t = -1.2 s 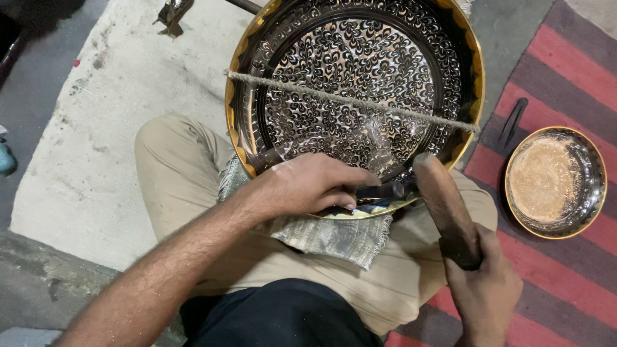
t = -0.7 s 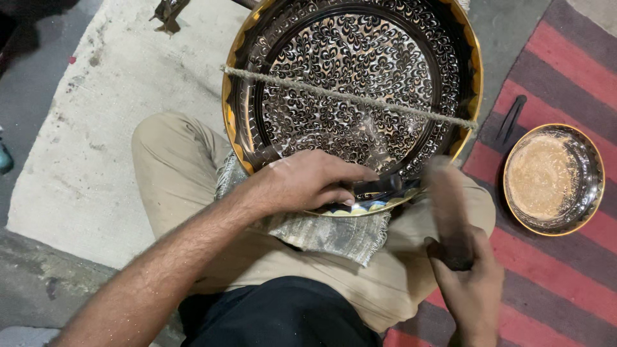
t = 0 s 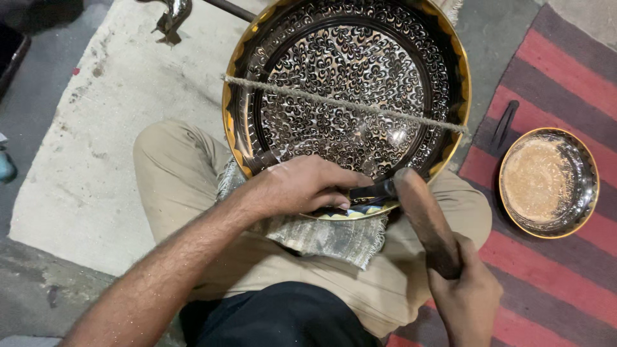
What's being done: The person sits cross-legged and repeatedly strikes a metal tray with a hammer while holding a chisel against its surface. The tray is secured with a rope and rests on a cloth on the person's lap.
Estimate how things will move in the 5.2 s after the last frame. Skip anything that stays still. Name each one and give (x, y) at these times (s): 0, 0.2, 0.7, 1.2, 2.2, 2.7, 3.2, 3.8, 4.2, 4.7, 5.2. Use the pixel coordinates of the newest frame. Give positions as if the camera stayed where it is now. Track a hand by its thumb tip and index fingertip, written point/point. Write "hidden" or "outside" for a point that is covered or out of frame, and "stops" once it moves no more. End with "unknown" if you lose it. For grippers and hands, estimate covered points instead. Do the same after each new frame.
large engraved black metal tray with gold rim: (346, 96) (346, 96) (346, 96) (346, 96) (353, 105) (354, 109) (351, 114) (343, 112) (346, 110) (350, 95) (350, 95)
dark metal chisel: (372, 192) (371, 192) (375, 193) (375, 195) (193, 100) (237, 94) (232, 97) (228, 85) (215, 68) (219, 127) (359, 180)
wooden stick mallet: (428, 225) (430, 226) (448, 234) (471, 243) (477, 184) (515, 115) (531, 85) (486, 143) (484, 143) (485, 211) (472, 239)
left hand: (352, 208)/(375, 183) (350, 207)/(376, 182) (351, 207)/(375, 185) (353, 208)/(377, 186) (200, 101)/(199, 89) (248, 104)/(248, 73) (240, 104)/(247, 80) (231, 88)/(244, 78) (221, 76)/(230, 68) (231, 148)/(236, 118) (350, 202)/(365, 170)
right hand: (428, 255)/(452, 239) (427, 253)/(453, 239) (432, 258)/(455, 240) (435, 253)/(460, 245) (406, 209)/(429, 198) (458, 154)/(484, 125) (460, 135)/(490, 102) (427, 170)/(457, 149) (428, 174)/(462, 148) (424, 233)/(459, 206) (411, 274)/(439, 252)

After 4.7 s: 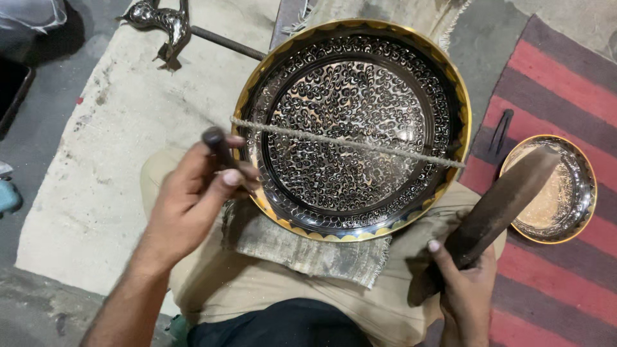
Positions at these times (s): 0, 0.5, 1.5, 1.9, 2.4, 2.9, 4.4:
dark metal chisel: (224, 154) (363, 197) (384, 206) (386, 202) (383, 204) (383, 206) (358, 186)
wooden stick mallet: (487, 222) (476, 250) (517, 224) (458, 227) (444, 231) (443, 237) (501, 193)
left hand: (237, 174)/(240, 143) (354, 220)/(368, 187) (364, 223)/(386, 197) (364, 220)/(386, 194) (363, 219)/(388, 194) (362, 220)/(386, 198) (357, 211)/(353, 172)
right hand: (428, 246)/(461, 218) (417, 286)/(444, 263) (447, 258)/(477, 243) (446, 262)/(473, 236) (445, 264)/(473, 245) (450, 272)/(476, 254) (470, 237)/(504, 207)

